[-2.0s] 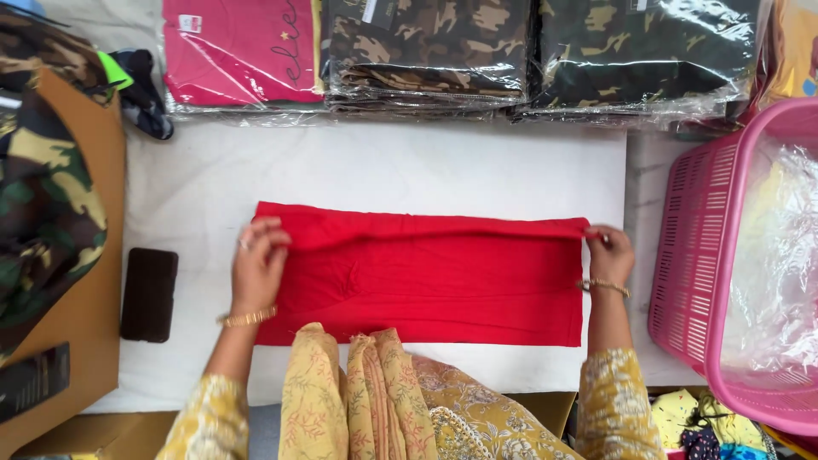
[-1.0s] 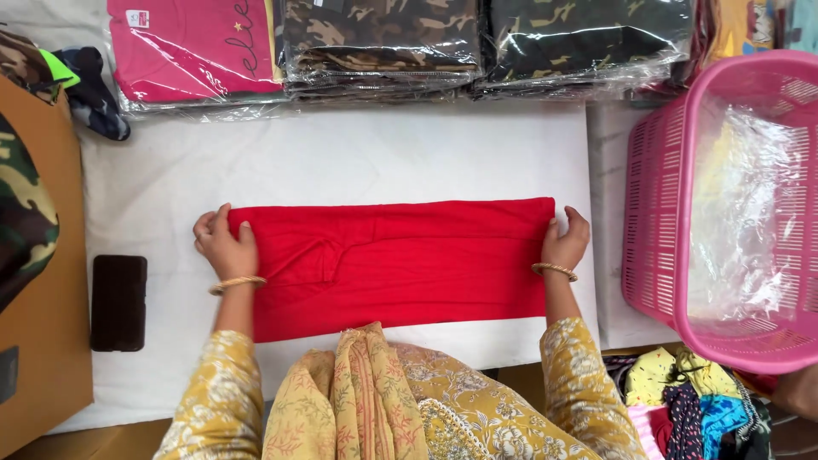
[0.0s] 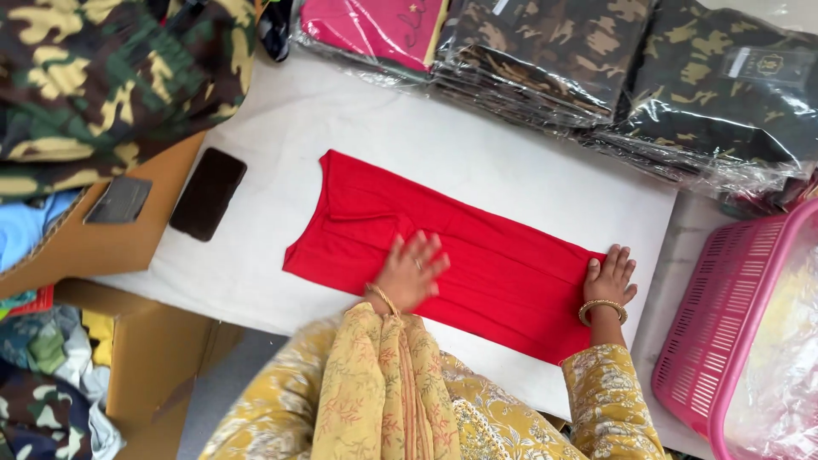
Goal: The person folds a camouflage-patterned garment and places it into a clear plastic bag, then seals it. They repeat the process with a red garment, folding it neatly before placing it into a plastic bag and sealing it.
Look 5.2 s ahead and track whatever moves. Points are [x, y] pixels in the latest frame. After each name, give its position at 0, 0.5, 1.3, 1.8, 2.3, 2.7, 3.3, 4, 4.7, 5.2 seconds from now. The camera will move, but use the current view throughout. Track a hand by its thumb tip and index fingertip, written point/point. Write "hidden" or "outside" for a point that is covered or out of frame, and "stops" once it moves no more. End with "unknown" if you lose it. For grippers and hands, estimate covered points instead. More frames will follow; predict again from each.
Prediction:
red printed T-shirt: [450, 258] [450, 258] [442, 265] [436, 257] [436, 258] [402, 245] [404, 239] [404, 243] [361, 224] [387, 202]
left hand: [435, 286]/[444, 249] [356, 232]/[361, 219] [416, 268]/[406, 259] [547, 371]/[575, 372] [553, 374]/[560, 358] [489, 365]/[498, 341] [514, 362]/[540, 358] [512, 358]/[508, 342] [304, 249]/[286, 243] [313, 221]/[304, 205]
right hand: [595, 258]/[617, 244] [570, 269]/[594, 252] [604, 290]/[607, 280] [590, 264]/[598, 258] [589, 267]/[595, 264] [526, 237]/[535, 237] [551, 241]/[557, 236] [541, 232]/[546, 226] [338, 146]/[333, 139] [474, 171]/[470, 155]

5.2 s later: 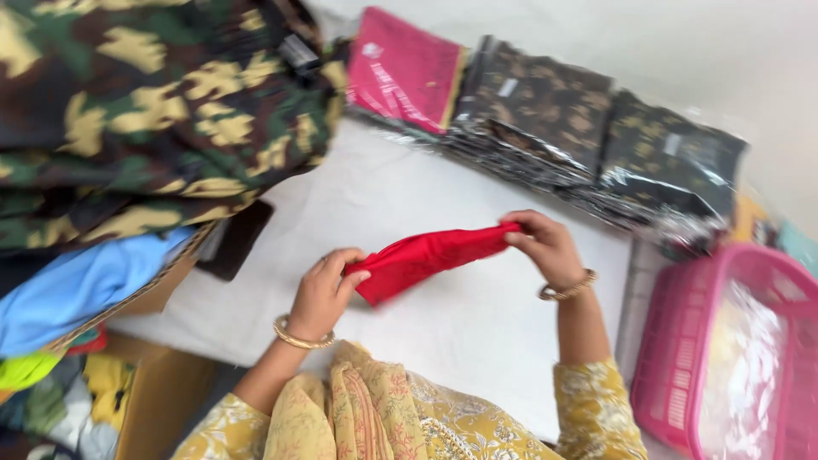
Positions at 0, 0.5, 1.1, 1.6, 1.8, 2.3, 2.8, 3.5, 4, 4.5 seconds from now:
red printed T-shirt: [432, 257] [525, 260] [472, 307] [459, 307] [461, 307] [473, 290] stops
left hand: [364, 271]/[356, 256] [454, 267]/[455, 259] [392, 356]/[401, 351] [393, 316]/[389, 307] [396, 319]/[393, 306] [422, 310]/[424, 284] [457, 271]/[463, 241] [455, 284]/[460, 254] [430, 301]/[431, 287] [401, 325]/[404, 311]
right hand: [504, 234]/[500, 221] [576, 315]/[580, 301] [510, 385]/[506, 372] [497, 348]/[499, 351] [501, 349]/[498, 347] [518, 340]/[524, 329] [479, 273]/[500, 252] [474, 294]/[496, 272] [548, 327]/[551, 313] [666, 399]/[678, 383]

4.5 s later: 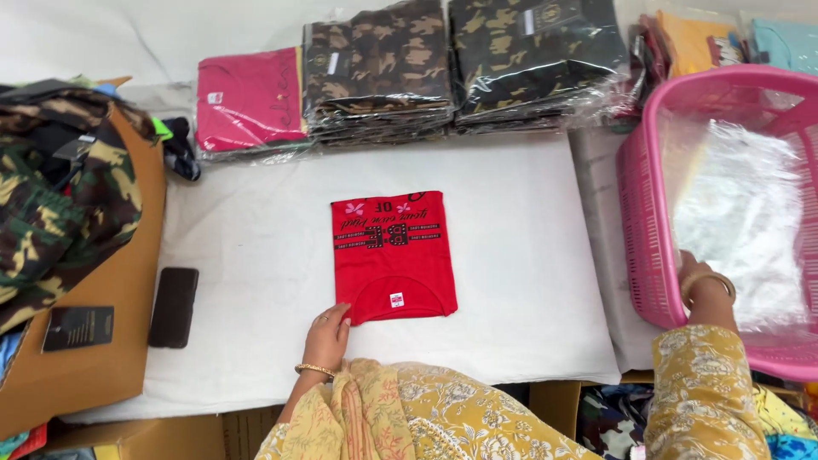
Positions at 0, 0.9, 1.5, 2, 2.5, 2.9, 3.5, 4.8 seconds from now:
red printed T-shirt: [392, 256] [392, 256] [392, 256] [397, 255] [428, 266] [424, 248] [501, 260] [542, 269]
clear plastic bag: [735, 224] [419, 247] [394, 236] [284, 257] [273, 262] [273, 262] [259, 252] [353, 230]
left hand: [347, 319]/[347, 305] [339, 279]/[325, 259] [343, 284]/[347, 262] [284, 285]/[280, 270] [402, 303]/[381, 277] [428, 307]/[417, 289] [311, 299]/[294, 269] [372, 242]/[380, 244]
right hand: [674, 269]/[685, 245] [498, 267]/[481, 273] [440, 250]/[437, 222] [438, 261]/[455, 253] [463, 276]/[485, 246] [417, 276]/[426, 261] [507, 262]/[511, 252] [541, 282]/[546, 278]

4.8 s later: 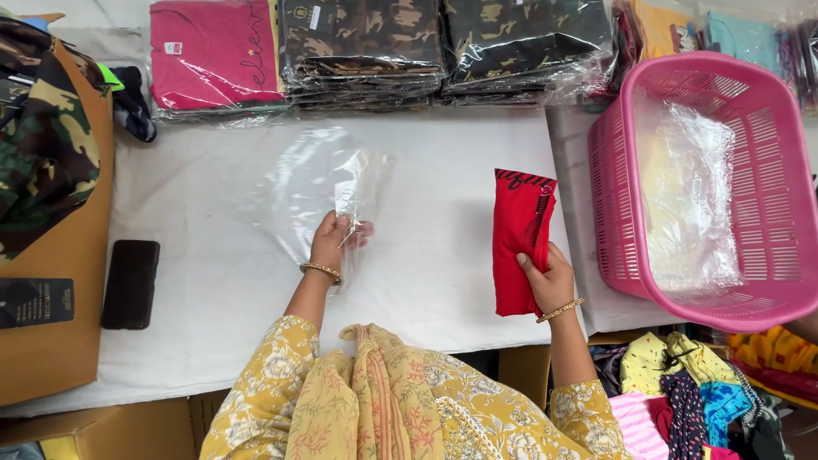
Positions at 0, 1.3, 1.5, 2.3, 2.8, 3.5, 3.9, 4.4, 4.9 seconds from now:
red printed T-shirt: [523, 240] [483, 223] [482, 222] [418, 320] [423, 286] [419, 227] [392, 239] [415, 227] [411, 236]
clear plastic bag: [326, 204] [309, 247] [342, 227] [389, 212] [405, 213] [421, 231] [390, 237] [406, 229] [415, 243]
left hand: [345, 217]/[354, 220] [263, 326]/[266, 297] [348, 295]/[355, 266] [392, 266]/[408, 260] [433, 304]/[470, 275] [446, 310]/[487, 295] [432, 315]/[467, 298] [426, 317]/[431, 286] [391, 307]/[392, 310]
right hand: [519, 254]/[523, 250] [480, 237]/[484, 233] [482, 239]/[487, 235] [464, 337]/[452, 325] [446, 296]/[438, 292] [429, 256]/[430, 247] [427, 250]/[431, 230] [423, 240]/[430, 216] [392, 276]/[387, 246]

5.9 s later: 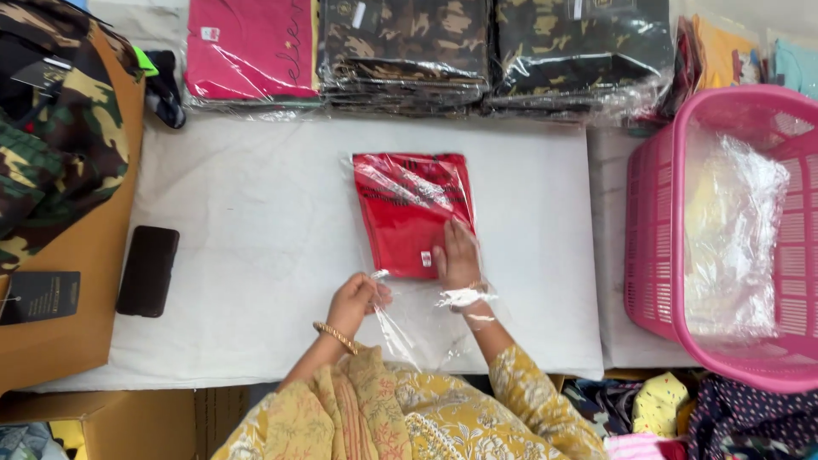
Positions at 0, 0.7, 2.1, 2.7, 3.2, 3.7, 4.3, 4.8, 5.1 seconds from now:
red printed T-shirt: [415, 215] [404, 247] [396, 205] [397, 196] [410, 228] [398, 220] [396, 222] [394, 201] [395, 199]
clear plastic bag: [419, 249] [403, 269] [397, 239] [403, 226] [407, 243] [394, 231] stops
left hand: [373, 285]/[376, 292] [347, 322]/[346, 312] [389, 302]/[399, 278] [407, 286]/[409, 271] [370, 273]/[356, 244] [383, 278]/[374, 235] [369, 279]/[357, 237] [351, 298]/[328, 262] [348, 301]/[325, 261]
right hand: [434, 251]/[447, 222] [451, 333]/[450, 331] [440, 316]/[434, 293] [389, 268]/[392, 237] [410, 281]/[402, 259] [396, 194]/[401, 173] [401, 183]/[419, 157] [384, 245]/[394, 211] [386, 239]/[395, 208]

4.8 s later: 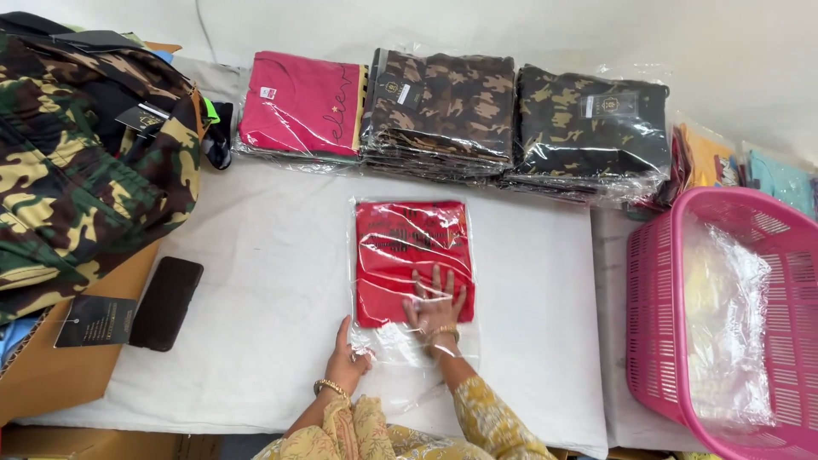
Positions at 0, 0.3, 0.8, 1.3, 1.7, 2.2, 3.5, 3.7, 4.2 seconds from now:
red printed T-shirt: [413, 262] [413, 260] [414, 270] [414, 270] [414, 270] [414, 270] [395, 267] [389, 248] [384, 220]
clear plastic bag: [414, 294] [414, 292] [418, 301] [414, 303] [416, 308] [414, 296] [387, 292] [382, 274] [375, 250]
left hand: [367, 355]/[347, 317] [364, 359]/[345, 316] [356, 353]/[352, 321] [369, 349]/[376, 321] [349, 379]/[365, 359] [339, 338]/[342, 327] [355, 289]/[355, 287] [353, 275]/[354, 273] [364, 242]/[365, 238]
right hand: [405, 305]/[416, 272] [406, 299]/[416, 270] [455, 418]/[449, 403] [466, 338]/[464, 309] [484, 375]/[465, 356] [477, 372]/[472, 343] [470, 336]/[472, 325] [470, 337]/[468, 330] [479, 341]/[475, 334]

